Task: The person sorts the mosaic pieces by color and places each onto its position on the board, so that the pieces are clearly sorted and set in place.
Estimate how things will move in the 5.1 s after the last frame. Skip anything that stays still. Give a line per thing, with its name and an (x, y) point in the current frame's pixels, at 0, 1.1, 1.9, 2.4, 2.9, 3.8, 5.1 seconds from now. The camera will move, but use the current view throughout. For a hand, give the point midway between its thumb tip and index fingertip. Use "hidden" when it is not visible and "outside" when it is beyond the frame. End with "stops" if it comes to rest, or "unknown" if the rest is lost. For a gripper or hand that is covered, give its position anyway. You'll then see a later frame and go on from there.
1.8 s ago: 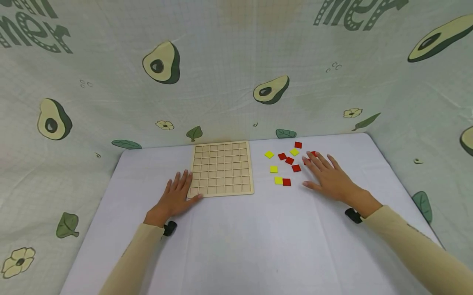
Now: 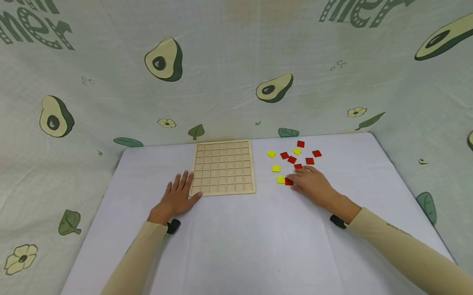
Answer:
red square mosaic tile: (289, 182) (289, 185) (289, 178) (284, 173) (274, 169) (254, 166) (224, 168)
right hand: (293, 185) (293, 189) (295, 182) (288, 177) (278, 172) (258, 168) (225, 170)

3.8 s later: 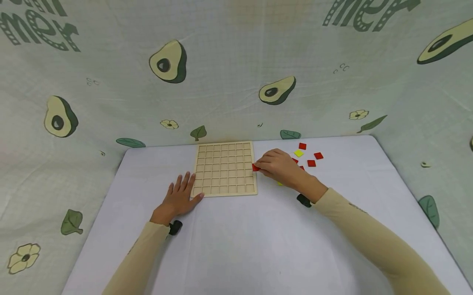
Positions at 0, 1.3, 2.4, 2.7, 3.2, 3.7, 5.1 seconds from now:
red square mosaic tile: (256, 167) (226, 170) (206, 168) (202, 168) stops
right hand: (260, 170) (227, 171) (207, 169) (203, 169) stops

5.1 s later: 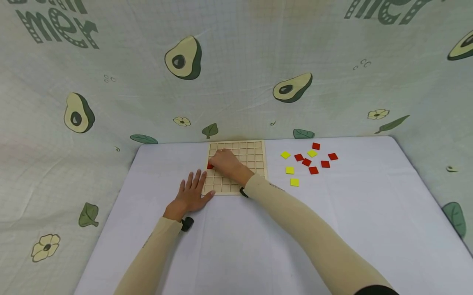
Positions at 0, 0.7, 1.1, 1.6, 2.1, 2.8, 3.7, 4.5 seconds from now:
right hand: (213, 167) (228, 166) (254, 166) (287, 168) (314, 169) (318, 173) (317, 175) (313, 170)

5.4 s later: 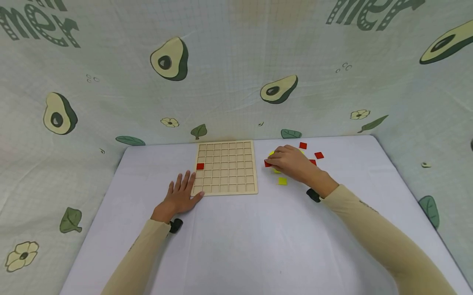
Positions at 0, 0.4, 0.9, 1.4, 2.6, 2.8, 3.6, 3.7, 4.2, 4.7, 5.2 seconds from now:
red square mosaic tile: (268, 163) (255, 163) (238, 164) (225, 166) (209, 164) stops
right hand: (271, 166) (258, 165) (239, 166) (225, 168) (209, 167) (209, 167) (210, 165) (210, 165) (210, 167) (215, 166) (242, 163)

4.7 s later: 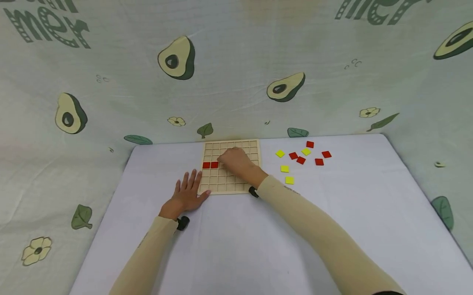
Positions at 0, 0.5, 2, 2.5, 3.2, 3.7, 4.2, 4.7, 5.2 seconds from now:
red square mosaic tile: (301, 160) (301, 160) (301, 160) (301, 161) (300, 161) (301, 162) (298, 159) (286, 158) (270, 157)
right hand: (222, 165) (248, 162) (308, 164) (307, 164) (304, 163) (305, 164) (302, 161) (288, 159) (273, 159)

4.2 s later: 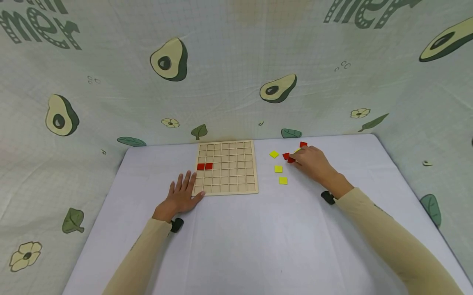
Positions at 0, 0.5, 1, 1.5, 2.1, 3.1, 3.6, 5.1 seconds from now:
red square mosaic tile: (291, 160) (279, 158) (263, 157) (248, 160) (232, 164) (218, 165) stops
right hand: (295, 161) (281, 160) (266, 159) (250, 161) (232, 165) (218, 167) (218, 166) (242, 165)

